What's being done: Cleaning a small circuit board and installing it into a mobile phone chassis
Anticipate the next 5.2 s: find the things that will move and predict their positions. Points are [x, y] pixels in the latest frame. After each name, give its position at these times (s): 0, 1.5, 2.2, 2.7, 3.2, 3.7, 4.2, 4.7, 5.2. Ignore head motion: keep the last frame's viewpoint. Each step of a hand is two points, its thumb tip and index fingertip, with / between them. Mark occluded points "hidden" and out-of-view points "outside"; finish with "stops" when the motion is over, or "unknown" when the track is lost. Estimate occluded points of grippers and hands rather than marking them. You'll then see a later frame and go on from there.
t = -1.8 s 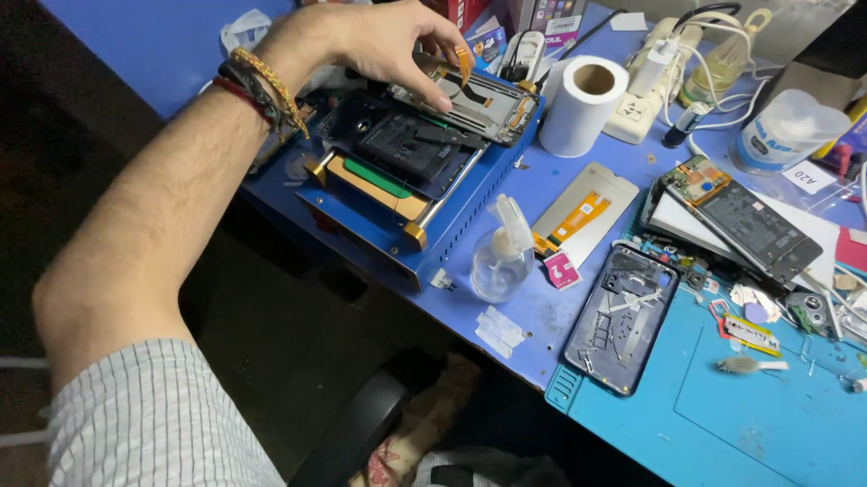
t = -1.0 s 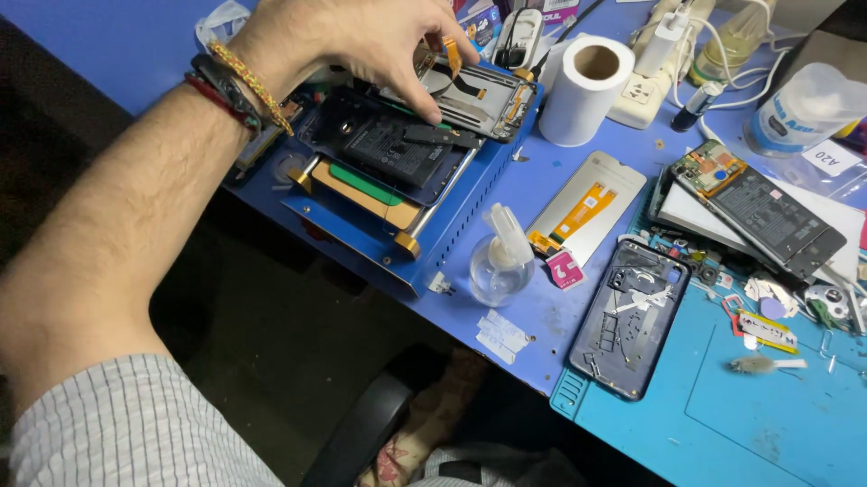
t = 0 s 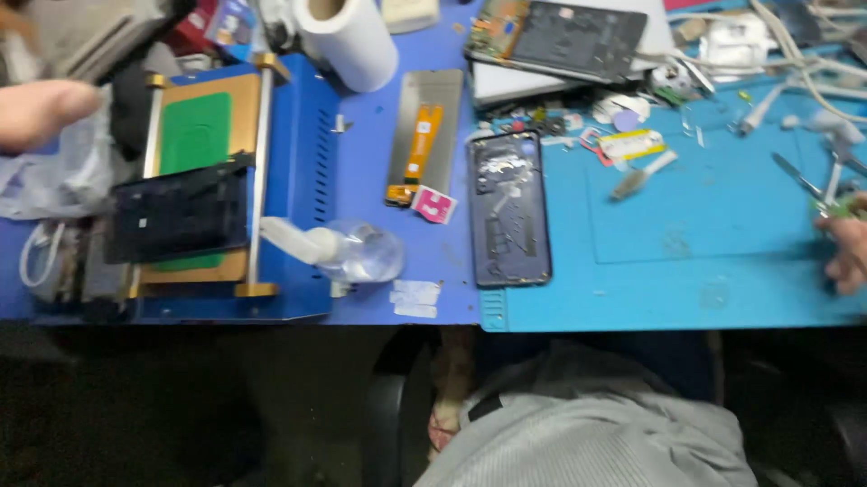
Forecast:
open phone chassis with flex cables: [98, 32] [703, 248] [679, 259] stops
small green circuit board: [832, 208] [865, 330] [832, 291] [810, 265] [788, 267] [782, 257] [836, 273] [806, 278] [802, 272]
left hand: [163, 202]/[189, 153] [700, 309]/[643, 232] [659, 284]/[650, 257] [658, 278]/[647, 250] [657, 277]/[648, 249] [654, 273]/[645, 246] stops
right hand: [822, 212]/[835, 211] outside/[860, 284] unknown

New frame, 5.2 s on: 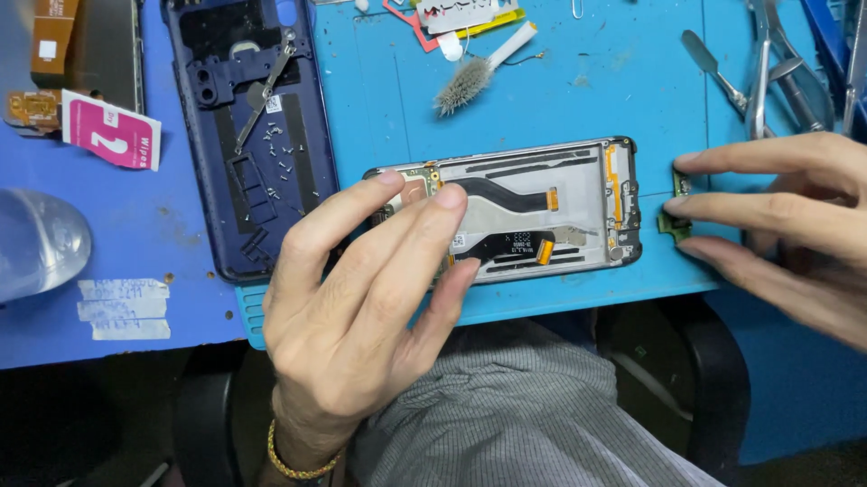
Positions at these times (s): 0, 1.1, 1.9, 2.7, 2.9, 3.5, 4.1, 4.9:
open phone chassis with flex cables: [504, 214] [498, 212] [495, 209] [494, 211] [502, 209] [526, 205] [525, 208] [514, 209]
small green circuit board: [676, 210] [630, 218] [622, 217] [615, 219] [622, 214] [674, 200] [676, 203] [660, 206]
left hand: [465, 250]/[451, 201] [465, 251]/[456, 196] [523, 287]/[478, 192] [514, 271]/[479, 201] [499, 336]/[484, 329] [651, 300]/[656, 239] [642, 289]/[639, 229] [635, 302]/[628, 237]
right hand: [692, 249]/[672, 196] [646, 265]/[659, 205] [650, 256]/[691, 227] [657, 272]/[646, 188] [770, 281]/[745, 251] [682, 284]/[660, 255] [678, 286]/[648, 252] [659, 270]/[637, 246]

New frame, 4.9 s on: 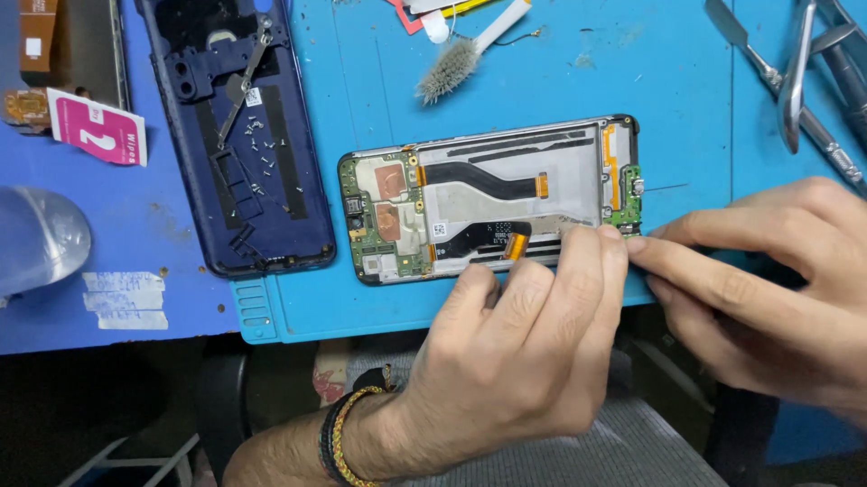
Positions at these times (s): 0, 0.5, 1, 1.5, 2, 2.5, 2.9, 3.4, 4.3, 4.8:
small green circuit board: [630, 203] [628, 202] [623, 212] [615, 206] [613, 202] [606, 209] [594, 237] [613, 226] [641, 209] [639, 204]
left hand: [610, 306]/[612, 232] [609, 300]/[616, 216] [622, 286]/[612, 220] [612, 287]/[622, 220] [603, 279]/[616, 224] [621, 312]/[623, 239] [632, 308]/[627, 244] [624, 275]/[623, 235] [610, 286]/[623, 248] [617, 284]/[630, 223]
right hand: [656, 266]/[631, 240] [690, 250]/[633, 236] [674, 281]/[636, 233] [690, 288]/[636, 246] [697, 207]/[660, 170] [691, 201]/[641, 163] [640, 242]/[637, 167] [649, 218]/[631, 174] [707, 240]/[635, 219] [697, 265]/[638, 226]

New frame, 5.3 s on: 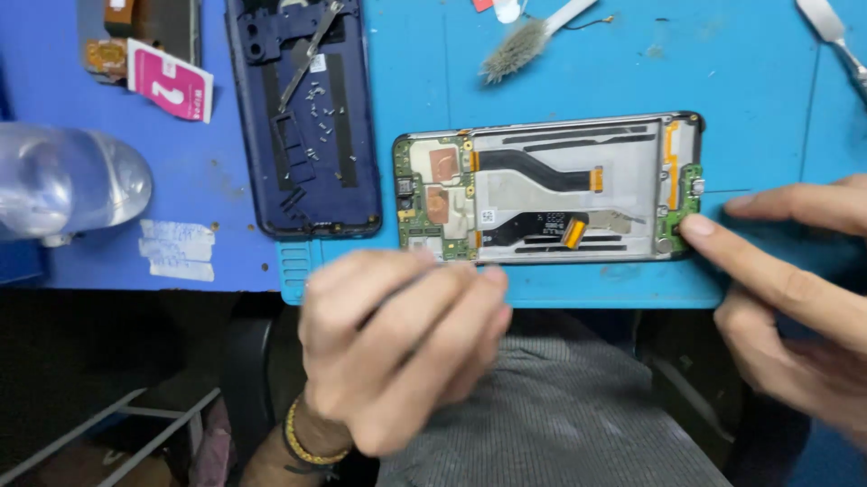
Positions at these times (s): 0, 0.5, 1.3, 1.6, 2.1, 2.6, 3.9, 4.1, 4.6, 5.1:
left hand: [512, 323]/[505, 282] [566, 268]/[562, 209] [656, 228]/[639, 216] [650, 252]/[639, 242] [650, 251]/[630, 245] [645, 242]/[630, 244] [636, 235]/[627, 251] [639, 230]/[619, 264] [642, 239]/[611, 278] [638, 251]/[615, 272]
right hand: [757, 269]/[693, 223] [740, 244]/[695, 221] [723, 245]/[683, 230] [724, 257]/[683, 236] stops

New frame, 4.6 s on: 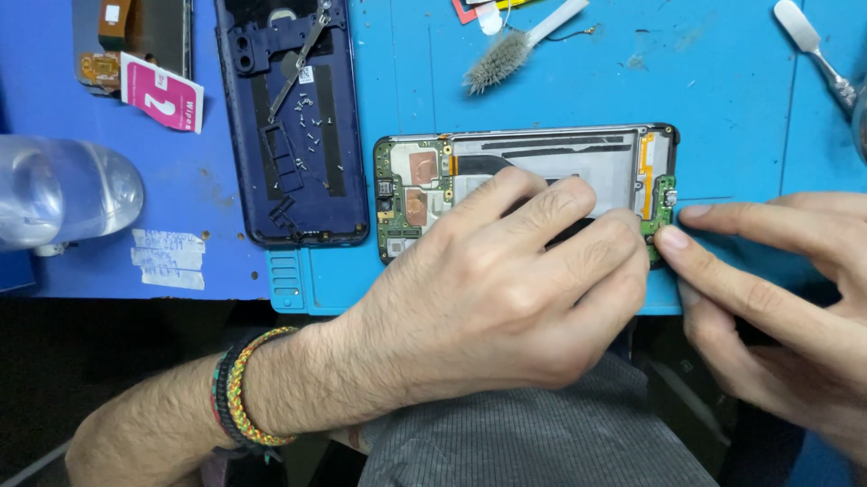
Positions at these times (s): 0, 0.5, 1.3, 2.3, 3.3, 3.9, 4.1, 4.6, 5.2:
open phone chassis with flex cables: [526, 198] [527, 199] [524, 199] [526, 198] [525, 202] [520, 198] [521, 197] [477, 229] [490, 227]
left hand: [615, 235]/[589, 274] [610, 246]/[592, 269] [612, 239]/[586, 280] [616, 238]/[594, 279] [636, 307]/[647, 236] [603, 298]/[625, 240] [604, 303]/[617, 247] [438, 317]/[455, 290] [446, 349]/[440, 266]
right hand: [702, 257]/[666, 238] [703, 258]/[666, 239] [703, 259]/[666, 238] [707, 256]/[669, 240] [702, 261]/[668, 239] [675, 276]/[656, 235] [666, 260]/[644, 232] [644, 281]/[629, 243] [650, 278]/[634, 242]

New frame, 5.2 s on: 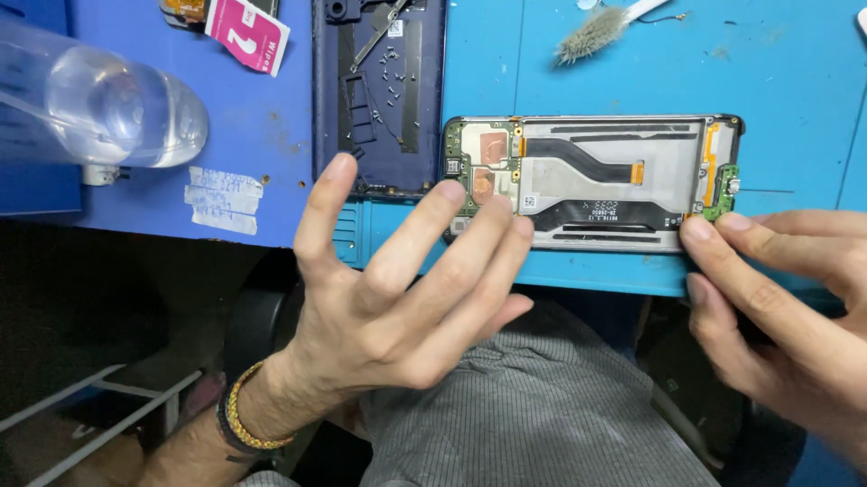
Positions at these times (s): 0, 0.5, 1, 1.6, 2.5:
left hand: [534, 299]/[523, 222] [610, 313]/[562, 212] [648, 362]/[599, 200] [671, 351]/[644, 215] [715, 413]/[666, 211]

